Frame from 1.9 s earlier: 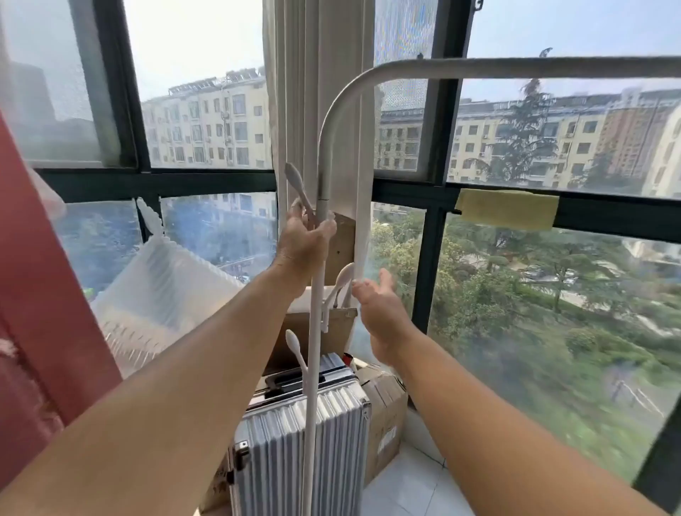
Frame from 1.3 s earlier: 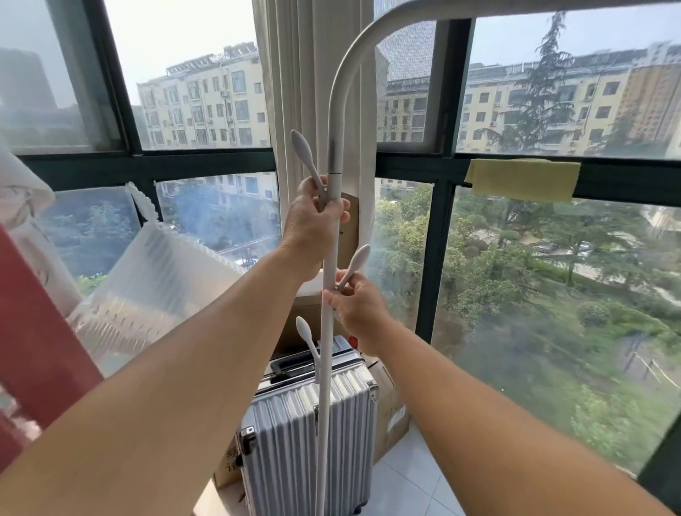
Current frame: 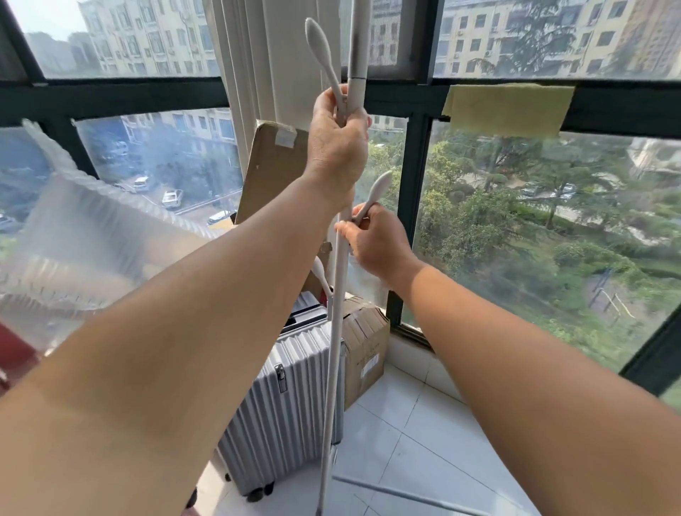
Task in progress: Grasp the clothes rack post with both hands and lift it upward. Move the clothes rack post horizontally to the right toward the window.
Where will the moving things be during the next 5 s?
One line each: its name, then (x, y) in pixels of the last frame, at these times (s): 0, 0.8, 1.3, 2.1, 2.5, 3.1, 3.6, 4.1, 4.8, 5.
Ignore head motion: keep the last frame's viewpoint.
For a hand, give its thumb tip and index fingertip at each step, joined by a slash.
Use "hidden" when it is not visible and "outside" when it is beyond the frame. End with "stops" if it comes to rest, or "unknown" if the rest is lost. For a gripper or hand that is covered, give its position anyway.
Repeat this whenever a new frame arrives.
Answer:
white metal clothes rack: (343, 245) (479, 249) (519, 234) (550, 208) (554, 211) (618, 221) outside outside outside outside
left hand: (359, 110)/(356, 90) (526, 123)/(539, 114) (573, 120)/(581, 115) (604, 120)/(619, 108) (613, 119)/(623, 107) outside outside outside outside outside
right hand: (339, 222)/(341, 225) (478, 224)/(477, 228) (521, 213)/(520, 216) (549, 206)/(547, 209) (543, 227)/(556, 213) (597, 247)/(628, 223) outside outside outside outside

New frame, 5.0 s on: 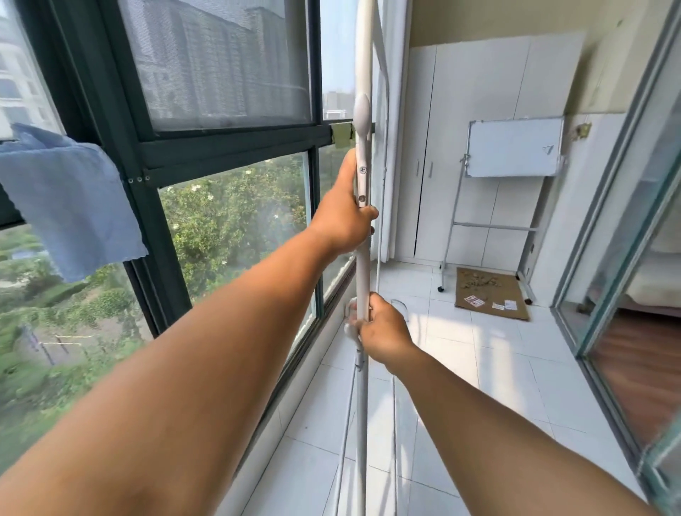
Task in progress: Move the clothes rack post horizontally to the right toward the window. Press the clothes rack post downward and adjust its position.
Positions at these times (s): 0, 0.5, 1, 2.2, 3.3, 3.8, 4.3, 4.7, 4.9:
white metal clothes rack: (363, 277) (373, 253) (395, 225) (393, 198) (401, 182) (412, 177) stops
left hand: (368, 210)/(368, 145) (380, 193)/(377, 137) (402, 175)/(402, 131) (397, 161)/(392, 132) (406, 152)/(400, 129) (416, 149)/(411, 128) stops
right hand: (365, 327)/(350, 310) (368, 298)/(362, 290) (390, 263)/(386, 260) (391, 227)/(387, 224) (400, 203)/(398, 204) (410, 198)/(407, 197) stops

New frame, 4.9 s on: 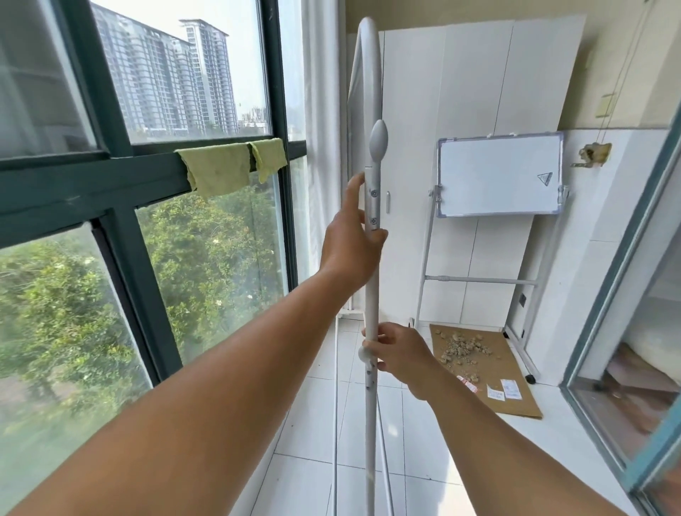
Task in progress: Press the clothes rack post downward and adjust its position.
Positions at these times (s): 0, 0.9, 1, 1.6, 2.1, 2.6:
white metal clothes rack: (371, 298) (323, 304) (308, 304) (229, 302) (212, 299) (216, 303)
left hand: (379, 228)/(360, 172) (314, 233)/(301, 158) (297, 234)/(283, 159) (217, 233)/(197, 161) (203, 233)/(176, 162) (200, 231)/(188, 181)
right hand: (363, 348)/(359, 341) (325, 346)/(317, 347) (313, 346)/(305, 348) (241, 339)/(234, 341) (225, 334)/(220, 336) (225, 338)/(222, 335)

